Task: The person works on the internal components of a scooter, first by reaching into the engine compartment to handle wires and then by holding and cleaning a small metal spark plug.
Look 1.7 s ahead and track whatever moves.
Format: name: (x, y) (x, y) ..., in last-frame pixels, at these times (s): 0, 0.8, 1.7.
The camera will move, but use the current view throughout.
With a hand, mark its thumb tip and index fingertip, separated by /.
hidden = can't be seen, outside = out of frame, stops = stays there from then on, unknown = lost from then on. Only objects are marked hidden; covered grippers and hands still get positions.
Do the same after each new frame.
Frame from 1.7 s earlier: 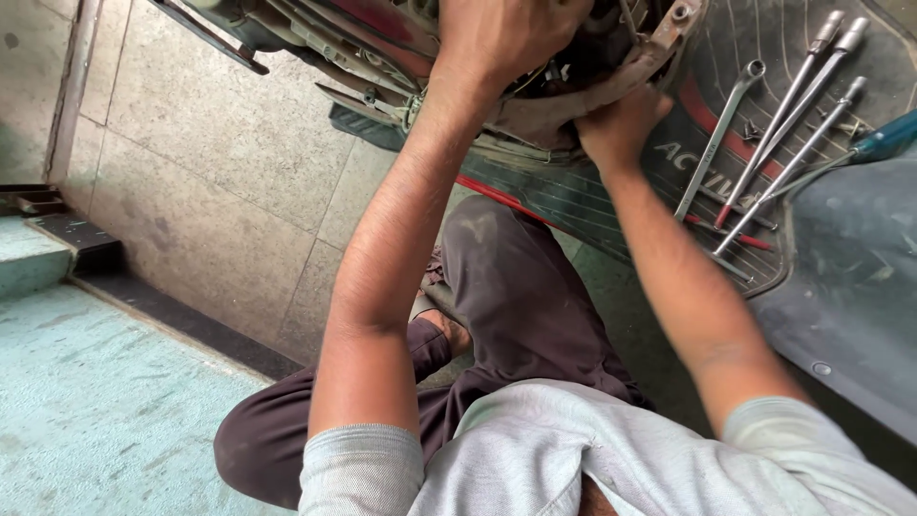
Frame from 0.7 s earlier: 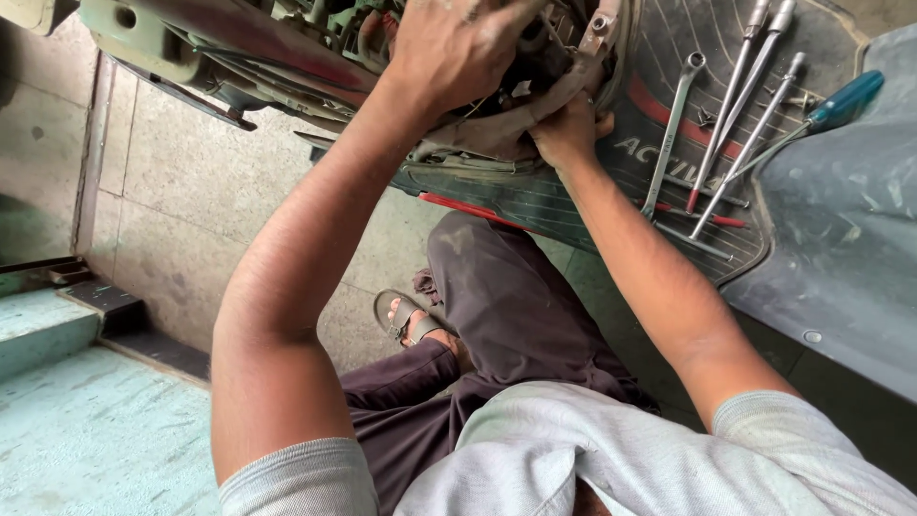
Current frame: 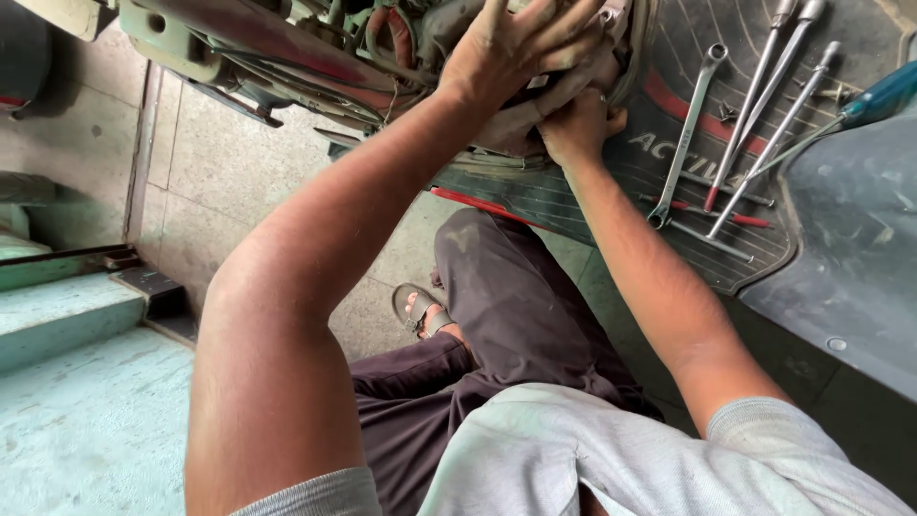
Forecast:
left hand: (554, 104)/(604, 32) (540, 74)/(553, 15) (463, 213)/(469, 204)

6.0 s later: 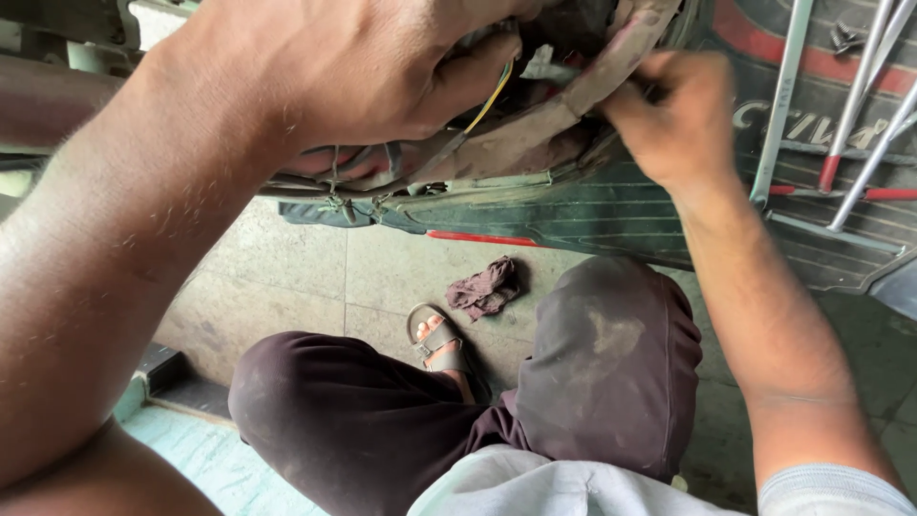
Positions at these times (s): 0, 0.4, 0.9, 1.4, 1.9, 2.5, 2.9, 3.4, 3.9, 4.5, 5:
spark plug with white ceramic: hidden hidden (554, 323) (574, 371) hidden outside (647, 480) outside hidden hidden hidden
grey tubular spark plug socket: hidden (696, 179) (703, 195) (711, 213) stops
right hand: (604, 87)/(595, 79) (782, 156)/(760, 160) (631, 336)/(649, 324) (593, 328)/(584, 315) (635, 499)/(670, 447) (607, 472)/(615, 411) (640, 372)/(638, 331) (585, 449)/(597, 433) outside (608, 505)/(567, 443) (603, 481)/(559, 422)

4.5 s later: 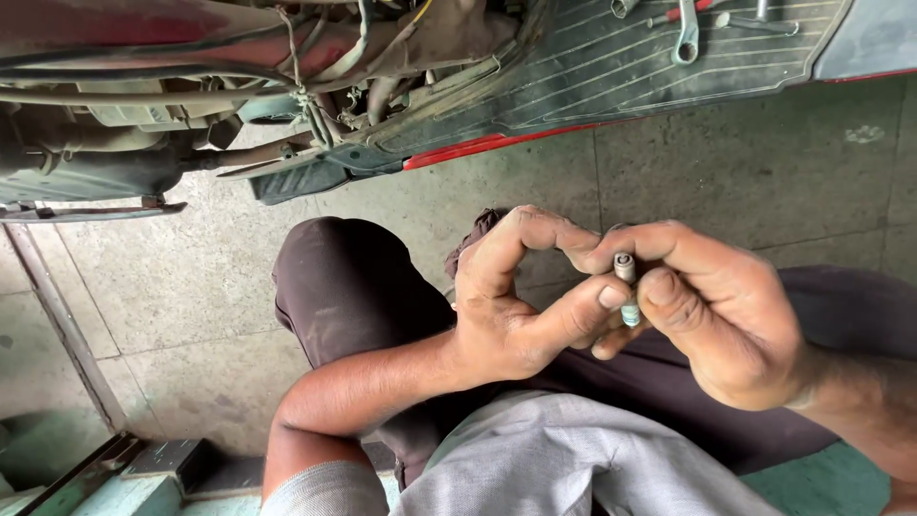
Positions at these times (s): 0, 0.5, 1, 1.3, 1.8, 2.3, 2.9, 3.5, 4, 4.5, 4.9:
spark plug with white ceramic: (628, 287) (603, 221) (639, 173) (629, 176) (645, 201) (600, 179) (534, 117) (454, 164) (429, 191) (449, 184) (499, 167)
grey tubular spark plug socket: (625, 6) (625, 6) (625, 6) (625, 6) (625, 6) (625, 6) (625, 6) (550, 60) (542, 142) (547, 156) (565, 164)
left hand: (609, 291)/(586, 260) (602, 269)/(579, 242) (603, 252)/(584, 224) (597, 247)/(580, 218) (603, 249)/(586, 199) (566, 176)/(567, 162) (509, 128)/(499, 110) (492, 138)/(482, 106) (495, 144)/(482, 124) (512, 128)/(494, 138) (524, 139)/(505, 164)
right hand: (658, 281)/(601, 261) (644, 259)/(586, 244) (630, 258)/(601, 222) (622, 263)/(599, 221) (625, 264)/(596, 230) (591, 162)/(565, 170) (653, 24)/outside (566, 79)/(570, 48) (558, 161)/(563, 124) (555, 171)/(561, 134) (554, 179)/(568, 144)

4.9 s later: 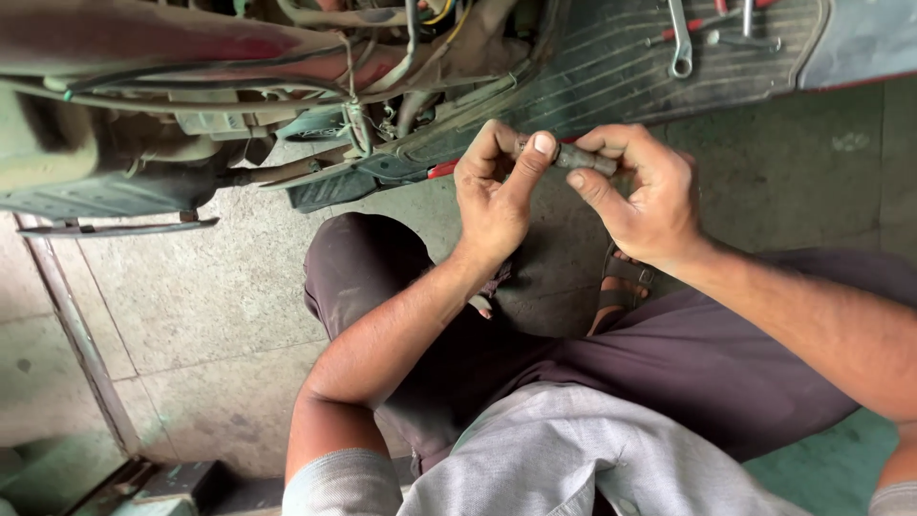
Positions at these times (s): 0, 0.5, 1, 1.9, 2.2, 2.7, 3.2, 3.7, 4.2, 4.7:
spark plug with white ceramic: (542, 148) (556, 167) (517, 162) (570, 183) (598, 203) (627, 229) (620, 227) (619, 222) (617, 213) hidden
grey tubular spark plug socket: (585, 161) (597, 181) (546, 180) (588, 202) (615, 226) (638, 259) (631, 257) (629, 248) (626, 225) hidden
left hand: (544, 141)/(526, 166) (560, 167)/(546, 177) (528, 165)/(517, 172) (570, 193)/(562, 191) (591, 215)/(588, 195) (613, 233)/(619, 219) (607, 235)/(615, 223) (602, 226)/(618, 219) (592, 211)/(608, 182) (403, 54)/(402, 58)
right hand: (572, 178)/(583, 147) (572, 195)/(589, 162) (537, 189)/(548, 157) (610, 204)/(573, 210) (637, 216)/(585, 229) (670, 249)/(614, 257) (662, 261)/(607, 256) (642, 267)/(609, 253) (639, 253)/(609, 240) (581, 58)/(574, 78)

